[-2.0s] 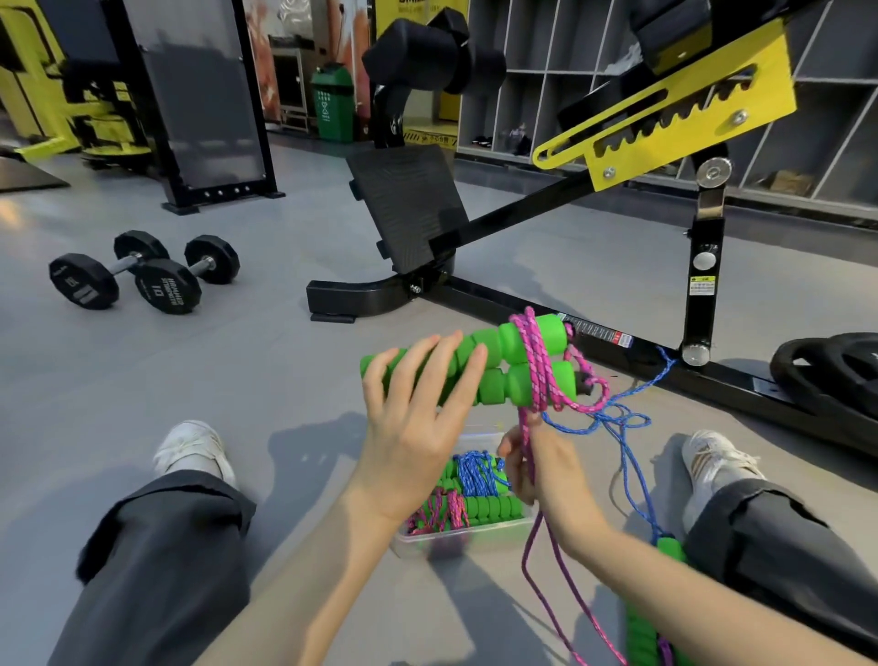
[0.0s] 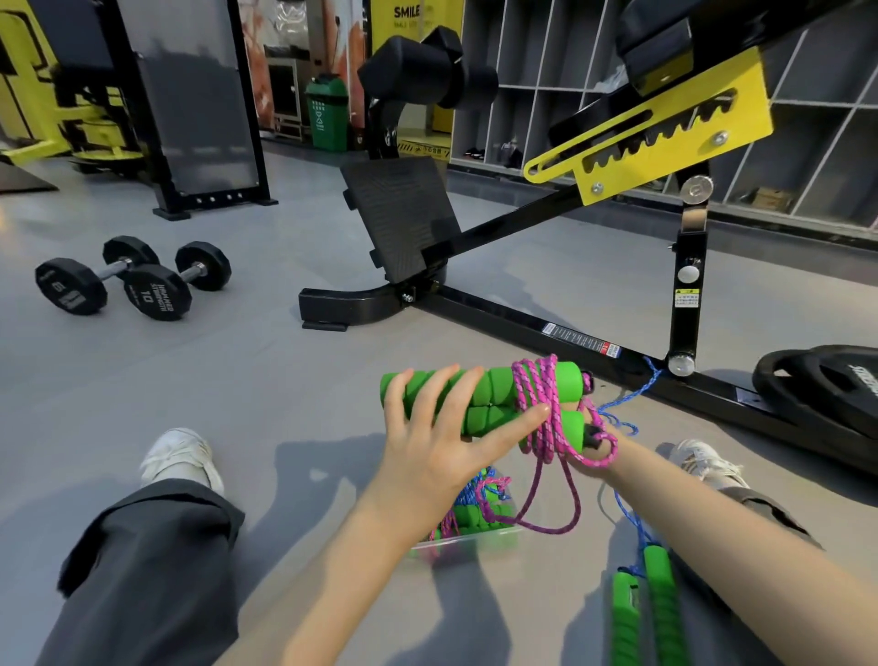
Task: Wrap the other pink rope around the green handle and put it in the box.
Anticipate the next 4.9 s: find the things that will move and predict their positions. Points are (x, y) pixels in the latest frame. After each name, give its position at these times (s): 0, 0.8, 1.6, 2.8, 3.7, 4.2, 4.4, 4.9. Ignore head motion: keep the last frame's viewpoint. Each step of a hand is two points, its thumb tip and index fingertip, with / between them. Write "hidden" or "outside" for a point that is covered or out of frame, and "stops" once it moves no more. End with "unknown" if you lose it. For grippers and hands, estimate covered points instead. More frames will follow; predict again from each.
pink jump rope with green handles: (508, 405) (436, 391) (504, 415) (455, 403) (516, 429) (509, 407) (500, 398) (492, 401)
left hand: (443, 400)/(524, 380) (381, 415)/(446, 362) (443, 407)/(513, 388) (410, 403)/(461, 373) (474, 409)/(538, 403) (431, 395)/(522, 379) (435, 388)/(510, 357) (423, 397)/(493, 350)
right hand: (535, 409)/(517, 432) (561, 437)/(538, 468) (523, 336)/(526, 359) (519, 447)/(529, 471) (515, 348)/(510, 348) (520, 386)/(533, 409) (544, 418)/(514, 401) (520, 441)/(527, 456)

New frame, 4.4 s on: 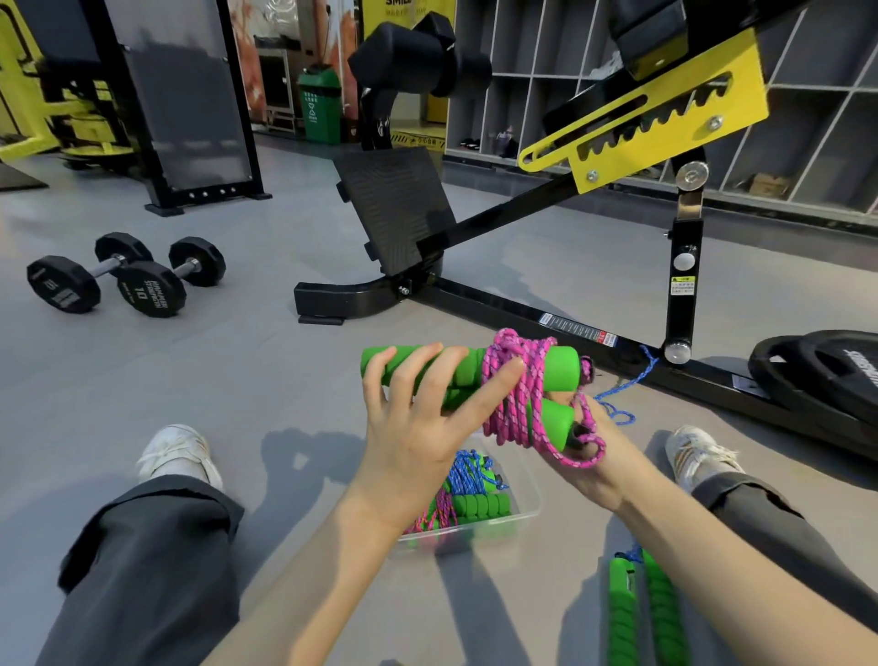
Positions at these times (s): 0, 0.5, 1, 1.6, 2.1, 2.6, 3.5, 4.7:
pink jump rope with green handles: (494, 387) (486, 391) (444, 388) (464, 399) (472, 390) (465, 384) (463, 368) (460, 364)
left hand: (429, 378)/(503, 346) (417, 387)/(487, 339) (395, 436)/(438, 346) (419, 428)/(460, 361) (427, 410)/(472, 349) (420, 416)/(463, 347) (425, 416)/(456, 337) (429, 419)/(455, 334)
right hand: (538, 406)/(508, 390) (516, 430)/(523, 444) (480, 463)/(478, 458) (520, 405)/(525, 407) (504, 384)/(525, 393) (515, 373)/(523, 387) (502, 368)/(511, 349) (506, 358)/(513, 364)

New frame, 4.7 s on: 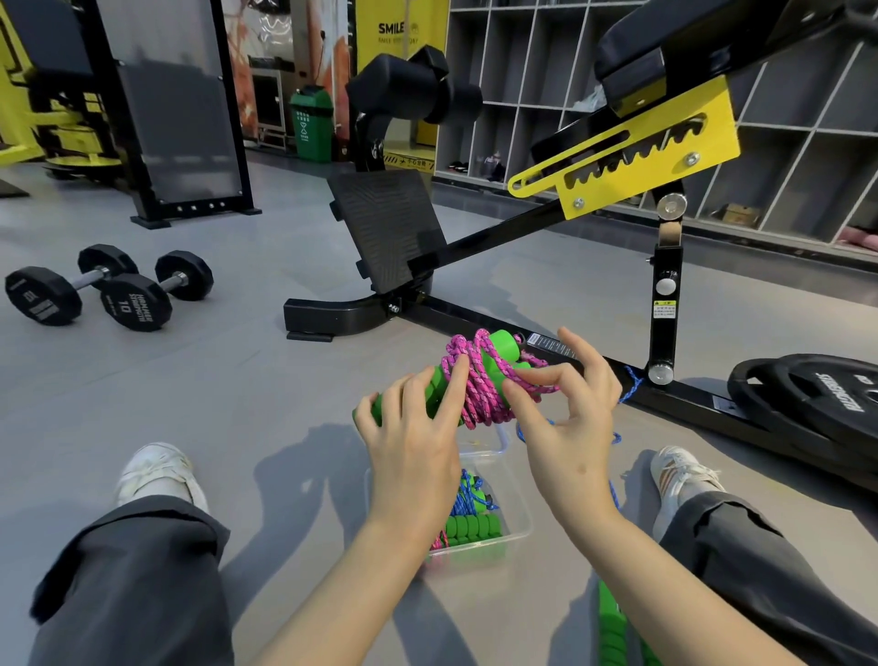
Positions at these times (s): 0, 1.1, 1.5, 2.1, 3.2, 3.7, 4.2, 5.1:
pink jump rope with green handles: (457, 384) (457, 483) (466, 508) (464, 513) (451, 515) (449, 524) (454, 526) (418, 491)
clear plastic box: (454, 512) (454, 512) (454, 512) (454, 512) (443, 503) (436, 510) (439, 512) (449, 536)
left hand: (424, 438)/(452, 355) (419, 539)/(452, 469) (449, 520)/(472, 478) (478, 553)/(485, 498) (432, 540)/(423, 492) (460, 563)/(426, 524) (451, 556)/(440, 516) (406, 518)/(386, 534)
right hand: (502, 379)/(508, 385) (508, 498)/(494, 466) (511, 508)/(498, 486) (499, 551)/(504, 520) (481, 570)/(476, 492) (475, 583)/(471, 498) (471, 578)/(471, 501) (478, 551)/(517, 508)

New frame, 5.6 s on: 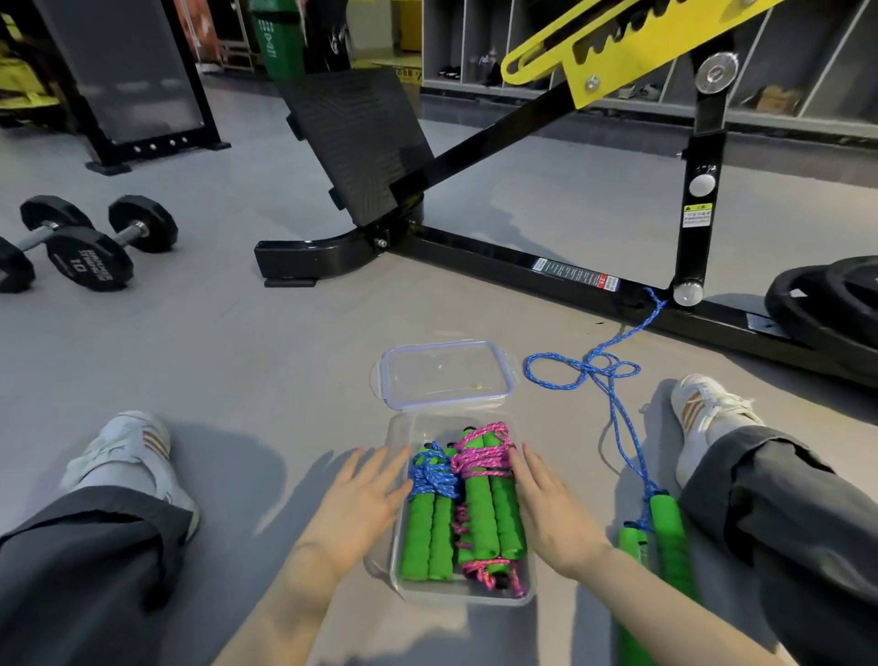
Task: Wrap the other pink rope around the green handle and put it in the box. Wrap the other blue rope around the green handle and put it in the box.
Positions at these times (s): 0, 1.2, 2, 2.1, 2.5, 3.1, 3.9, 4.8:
blue jump rope with green handles: (656, 556) (656, 556) (648, 568) (650, 572) (590, 556) (550, 548) (524, 570) (527, 569)
clear plastic box: (461, 512) (418, 487) stops
left hand: (362, 557)/(394, 503) (460, 510)/(423, 493) outside/(634, 650) outside/(642, 625) (556, 599)/(550, 553) (546, 595)/(534, 543) (480, 642)/(513, 552) (474, 619)/(534, 571)
right hand: (523, 487)/(515, 434) (482, 508)/(479, 459) (669, 644)/(647, 549) (686, 610)/(657, 534) (608, 625)/(591, 600) (627, 583)/(588, 520) (556, 615)/(535, 536) (560, 595)/(544, 527)

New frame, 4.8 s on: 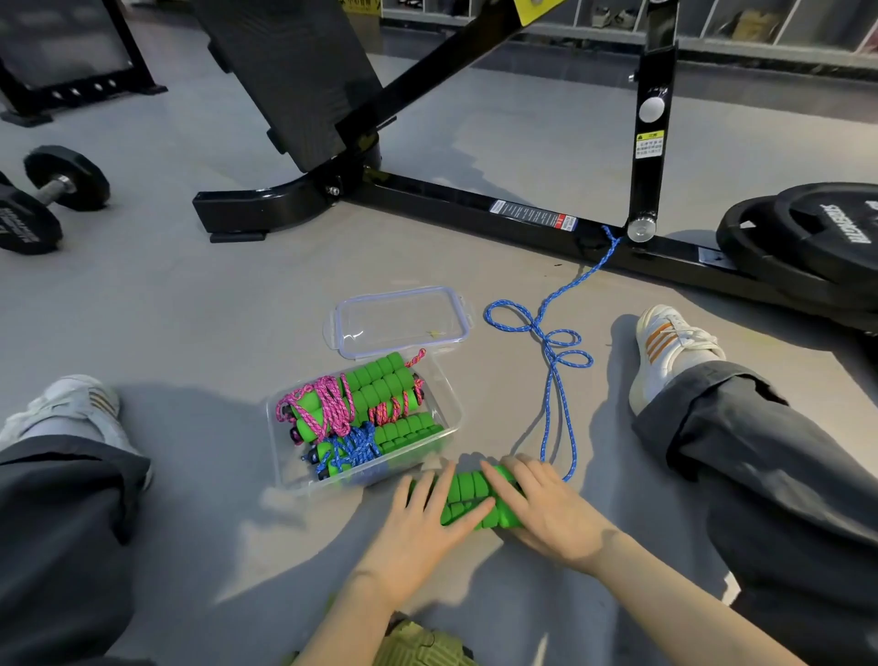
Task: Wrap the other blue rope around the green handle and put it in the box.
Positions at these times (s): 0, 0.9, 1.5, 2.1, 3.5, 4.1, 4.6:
blue jump rope with green handles: (473, 497) (374, 376) (390, 381) (386, 380) outside (73, 197) (12, 214)
left hand: (422, 544)/(478, 498) (322, 406)/(385, 335) (350, 408)/(412, 345) (337, 407)/(403, 345) outside outside (2, 305)/outside
right hand: (499, 516)/(485, 457) (436, 420)/(418, 323) (438, 404)/(427, 328) (435, 404)/(415, 320) outside (406, 88)/(524, 70) (500, 345)/(510, 355)

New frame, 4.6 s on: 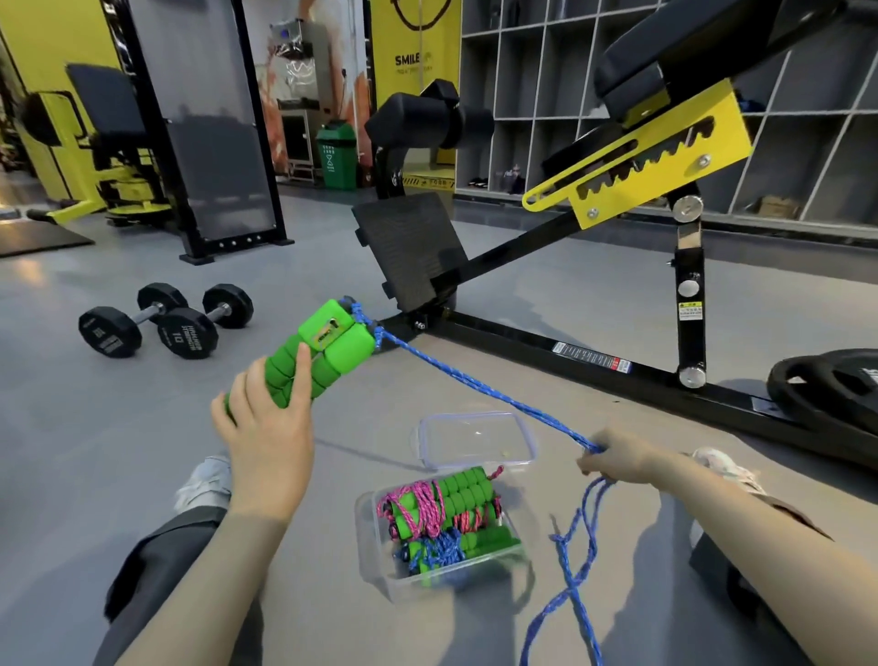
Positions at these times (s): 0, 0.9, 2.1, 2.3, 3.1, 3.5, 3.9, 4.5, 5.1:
blue jump rope with green handles: (318, 356) (456, 398) (515, 441) (524, 444) (478, 427) (474, 433) (515, 459) (520, 431) (464, 394)
left hand: (275, 403)/(290, 344) (389, 439)/(443, 376) (451, 434)/(495, 408) (461, 434)/(498, 406) (426, 438)/(459, 401) (418, 445)/(457, 405) (446, 446)/(492, 424) (471, 428)/(481, 398) (399, 428)/(430, 369)
right hand: (580, 465)/(588, 475) (493, 417)/(494, 435) (515, 371)/(536, 389) (520, 367)/(535, 396) (524, 518)/(526, 513) (564, 434)/(526, 442) (546, 383)/(520, 373) (548, 457)/(541, 459) (520, 469)/(510, 490)

